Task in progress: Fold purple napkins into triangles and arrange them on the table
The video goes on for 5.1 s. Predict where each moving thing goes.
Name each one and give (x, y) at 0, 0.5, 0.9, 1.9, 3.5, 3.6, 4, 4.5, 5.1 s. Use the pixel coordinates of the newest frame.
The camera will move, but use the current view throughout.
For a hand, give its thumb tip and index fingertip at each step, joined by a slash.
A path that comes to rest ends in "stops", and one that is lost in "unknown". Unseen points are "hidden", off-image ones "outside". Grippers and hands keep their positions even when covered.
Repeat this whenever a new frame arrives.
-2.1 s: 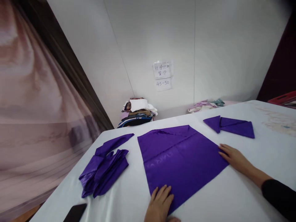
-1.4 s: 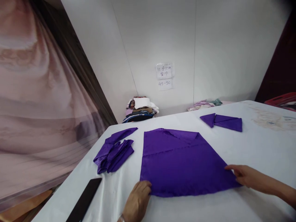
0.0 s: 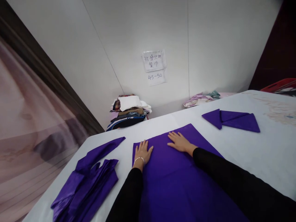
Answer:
purple napkin: (178, 171) (178, 171) (178, 171) (178, 171) (181, 170) (182, 176) (189, 187) (181, 170) (183, 169)
left hand: (153, 147)/(148, 141) (160, 158)/(155, 151) (133, 182)/(127, 173) outside outside outside outside (139, 172)/(137, 175) (137, 172)/(135, 176)
right hand: (168, 144)/(168, 136) (174, 162)/(172, 148) (202, 159)/(201, 146) (280, 213)/(254, 188) outside/(246, 212) unknown

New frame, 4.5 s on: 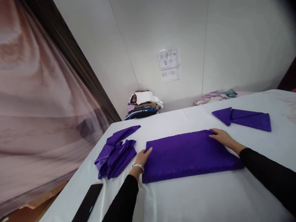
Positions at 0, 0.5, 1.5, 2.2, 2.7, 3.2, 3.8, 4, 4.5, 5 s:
left hand: (152, 150)/(150, 152) (150, 150)/(148, 153) (147, 149)/(147, 152) (147, 149)/(145, 151) (169, 162)/(163, 153) (163, 161)/(157, 152) (173, 162)/(168, 151) (174, 161)/(168, 151) (185, 148)/(177, 140) (149, 143)/(144, 140)
right hand: (210, 135)/(208, 132) (212, 135)/(212, 130) (212, 132)/(212, 127) (212, 132)/(212, 127) (181, 167)/(178, 153) (222, 157)/(220, 146) (163, 158)/(164, 147) (185, 142)/(186, 135) (208, 135)/(208, 129) (208, 136)/(209, 130)

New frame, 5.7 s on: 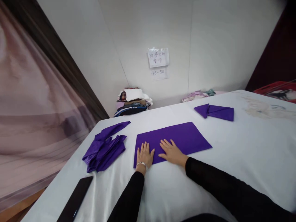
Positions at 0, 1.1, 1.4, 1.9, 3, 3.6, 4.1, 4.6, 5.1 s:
purple napkin: (170, 141) (170, 141) (170, 141) (170, 141) (170, 141) (172, 142) (182, 138) (185, 138) (186, 137)
right hand: (161, 155)/(160, 143) (193, 144)/(191, 140) (155, 160)/(153, 149) (199, 143)/(195, 140) (188, 126)/(190, 122) (164, 166)/(160, 150) (177, 131)/(171, 131) (193, 135)/(189, 131) (198, 135)/(197, 128)

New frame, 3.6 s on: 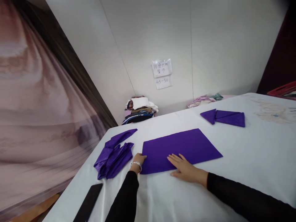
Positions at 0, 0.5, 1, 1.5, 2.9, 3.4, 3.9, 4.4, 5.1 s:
purple napkin: (178, 149) (188, 145) (191, 146) (193, 144) stops
left hand: (146, 156)/(144, 155) (180, 136)/(175, 131) (180, 148)/(178, 143) (189, 156)/(184, 148) (190, 156)/(185, 146) (200, 172)/(190, 155) (200, 172)/(190, 155) (199, 172)/(189, 155) (183, 162)/(188, 157)
right hand: (171, 175)/(167, 158) (183, 138)/(177, 138) (201, 143)/(196, 137) (206, 142)/(204, 134) (192, 152)/(186, 142) (168, 148)/(164, 141) (164, 132)/(163, 128) (185, 153)/(181, 144) (219, 160)/(209, 152)

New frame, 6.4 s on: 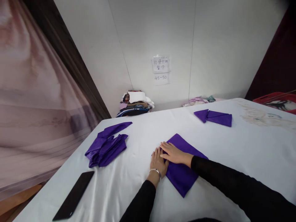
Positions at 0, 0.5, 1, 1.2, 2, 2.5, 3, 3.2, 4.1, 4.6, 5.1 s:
purple napkin: (181, 165) (181, 165) (176, 159) (168, 155) (169, 155) (167, 154) (166, 153) (168, 156) (165, 158) stops
left hand: (167, 159)/(163, 149) (168, 158)/(162, 150) (154, 147)/(155, 146) (152, 141)/(152, 138) (161, 149)/(153, 144) (184, 171)/(187, 164) (177, 162)/(182, 160) (177, 172)/(184, 169) (147, 180)/(145, 167) (146, 180)/(144, 170) (143, 180)/(144, 172)
right hand: (162, 156)/(160, 146) (179, 140)/(178, 134) (195, 159)/(191, 151) (193, 161)/(188, 154) (174, 138)/(174, 133) (194, 150)/(189, 145) (193, 161)/(185, 150) (191, 166)/(184, 162) (166, 147)/(165, 148) (165, 147)/(162, 144) (165, 147)/(163, 143)

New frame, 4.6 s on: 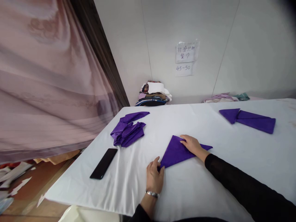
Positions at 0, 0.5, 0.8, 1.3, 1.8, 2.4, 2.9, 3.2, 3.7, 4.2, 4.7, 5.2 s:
left hand: (160, 167)/(160, 157) (158, 166)/(159, 159) (155, 166)/(159, 160) (184, 148)/(179, 140) (184, 149)/(178, 140) (184, 149)/(179, 140) (162, 164)/(159, 157) (158, 171)/(158, 167) (157, 166)/(159, 167) (156, 165)/(158, 167) (156, 166)/(158, 167) (165, 171)/(165, 163)
right hand: (182, 141)/(179, 137) (182, 141)/(179, 137) (181, 141)/(180, 137) (182, 139)/(181, 135) (194, 135)/(193, 132) (193, 137)/(190, 132) (179, 151)/(176, 141) (179, 150)/(176, 141) (179, 148)/(177, 139) (179, 148)/(176, 140) (166, 181)/(159, 164) (167, 178)/(159, 164)

